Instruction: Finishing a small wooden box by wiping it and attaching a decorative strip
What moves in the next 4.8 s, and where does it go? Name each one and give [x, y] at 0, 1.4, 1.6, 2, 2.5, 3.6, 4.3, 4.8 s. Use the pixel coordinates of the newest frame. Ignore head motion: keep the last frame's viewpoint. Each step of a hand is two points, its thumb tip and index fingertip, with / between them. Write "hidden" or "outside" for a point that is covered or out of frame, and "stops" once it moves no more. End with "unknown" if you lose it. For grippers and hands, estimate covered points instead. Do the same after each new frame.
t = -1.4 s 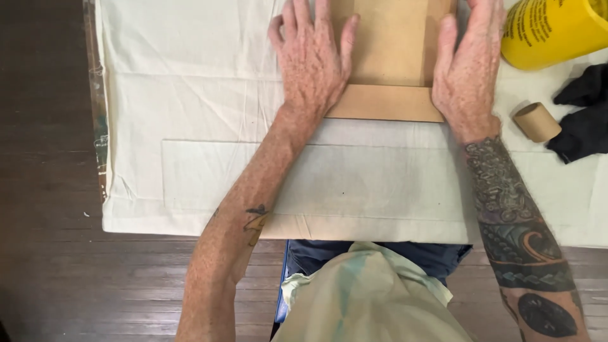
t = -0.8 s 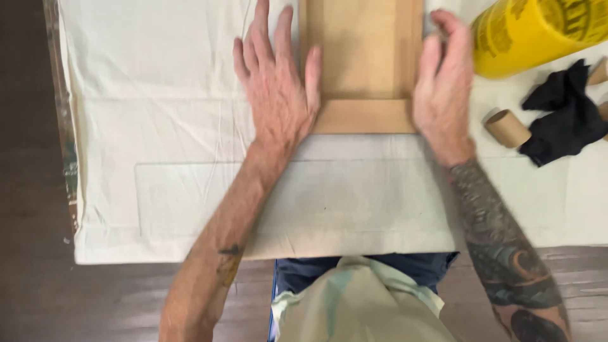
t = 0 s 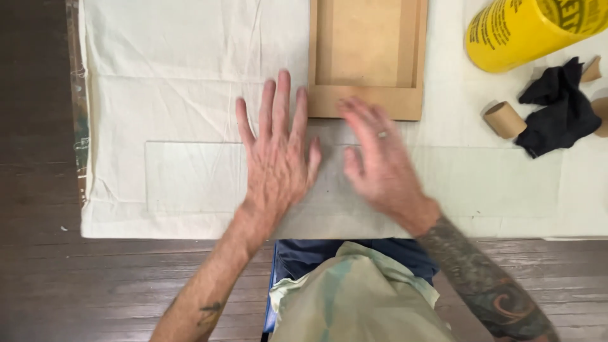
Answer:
brown paper tape strip: [366, 102] [366, 102] [363, 104] [365, 104] [368, 103] [376, 109] stops
left hand: [318, 136]/[304, 84] [317, 71]/[290, 30] [345, 21]/outside [328, 20]/outside [320, 29]/outside [583, 169]/outside outside/[483, 296] [303, 141]/[297, 126]
right hand: [353, 143]/[347, 106] [444, 88]/[469, 51] [412, 38]/[435, 2] [429, 32]/outside [440, 27]/outside outside/[525, 268] outside outside

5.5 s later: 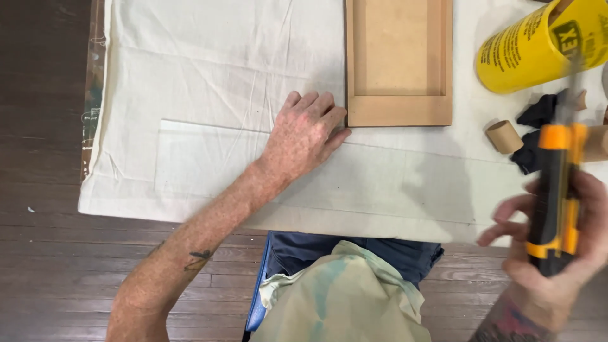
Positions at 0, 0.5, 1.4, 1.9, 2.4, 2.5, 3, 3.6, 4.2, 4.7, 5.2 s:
black and orange utility knife: [557, 185] [416, 166] [364, 157] [362, 153] [363, 159] [364, 162] [365, 186] [439, 203] [434, 193] [441, 177] [436, 169]
left hand: [345, 130]/[336, 117] [346, 127]/[342, 97] [349, 123]/[349, 97] [347, 122]/[349, 98] [346, 123]/[347, 97] [346, 123]/[347, 97] [346, 121]/[346, 96] [377, 95]/[367, 83] [427, 99]/[438, 81] [420, 95]/[439, 75] [423, 95]/[447, 75]
right hand: [563, 231]/[579, 174] [394, 171]/[421, 154] [350, 162]/[358, 137] [349, 161]/[355, 136] [348, 169]/[354, 143] [348, 172]/[355, 147] [348, 195]/[358, 170] [422, 210]/[442, 191] [429, 192]/[438, 174] [437, 177]/[447, 154] [434, 171]/[445, 149]

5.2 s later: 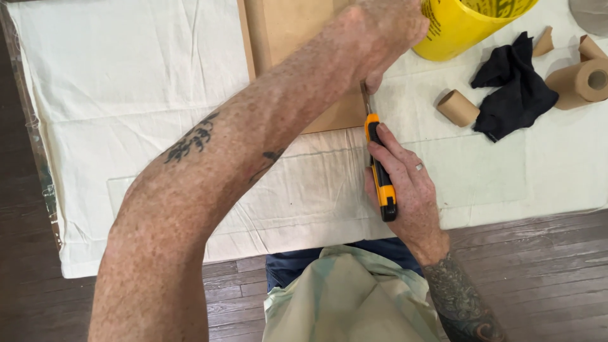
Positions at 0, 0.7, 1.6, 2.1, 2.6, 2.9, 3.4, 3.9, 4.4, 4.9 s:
black and orange utility knife: [380, 161] [381, 170] outside [562, 140] [570, 141] stops
brown paper tape strip: [328, 116] [328, 116] [328, 116] [328, 116] [328, 116] [304, 116] [296, 114] [310, 115] [328, 113] [297, 116]
left hand: [363, 80]/[380, 52] [361, 80]/[387, 52] [397, 94]/[417, 72] [512, 94]/[543, 76] [316, 141]/[310, 132] [260, 144]/[253, 138] [259, 140]/[249, 142] stops
right hand: [370, 167]/[370, 144] [369, 177]/[373, 157] [598, 166]/outside [576, 157]/[597, 120] [389, 142]/[390, 137] [352, 128]/[352, 122] [338, 126]/[335, 120] [275, 143]/[264, 130] [280, 141]/[274, 128] [338, 133]/[343, 120]

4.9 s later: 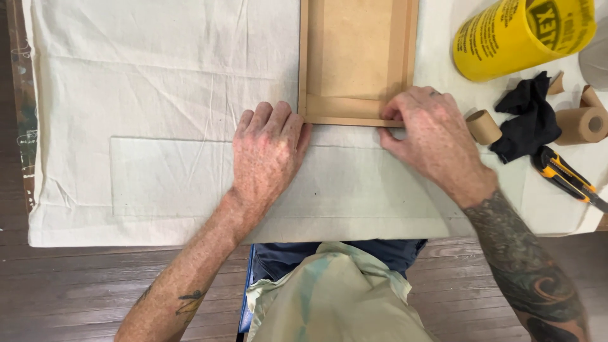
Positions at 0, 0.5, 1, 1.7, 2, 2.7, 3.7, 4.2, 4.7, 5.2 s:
brown paper tape strip: [350, 109] [323, 110] [392, 113] [354, 113] [355, 115] [319, 118] [320, 116] [320, 121] [353, 120] [352, 121]
left hand: [303, 124]/[296, 129] [303, 123]/[296, 131] [305, 124]/[296, 134] [307, 128]/[308, 122] [310, 129]/[308, 119] [304, 126]/[303, 112] [304, 122]/[308, 105] [301, 132]/[306, 110] [295, 116]/[299, 130] [292, 119]/[301, 128]
right hand: [381, 135]/[389, 122] [334, 131]/[339, 122] [320, 127]/[323, 117] [387, 135]/[394, 121] [384, 134]/[390, 124] [325, 131]/[324, 121] [318, 130]/[322, 120] [321, 132]/[324, 120] [384, 138]/[393, 122] [385, 140]/[390, 125]

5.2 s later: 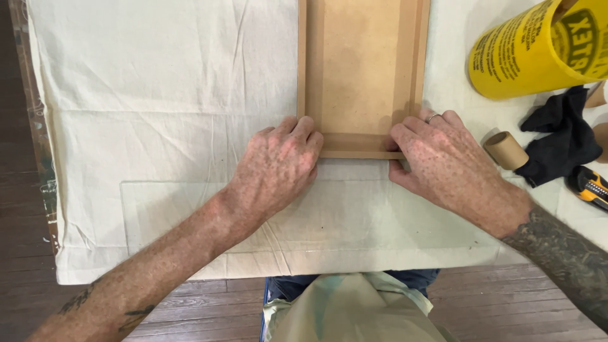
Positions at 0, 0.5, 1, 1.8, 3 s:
black cloth: [559, 136] [559, 136] [559, 136] [494, 211] [353, 111]
brown paper tape strip: [355, 146] [330, 149] [355, 144] stops
left hand: [292, 148]/[302, 157] [315, 158]/[311, 150] [321, 164]/[323, 146] [503, 316]/[509, 245] [358, 202]/[336, 160]
right hand: [393, 163]/[398, 148] [335, 166]/[335, 144] [563, 141]/[605, 103] [532, 194]/[524, 171] [347, 139]/[326, 141]

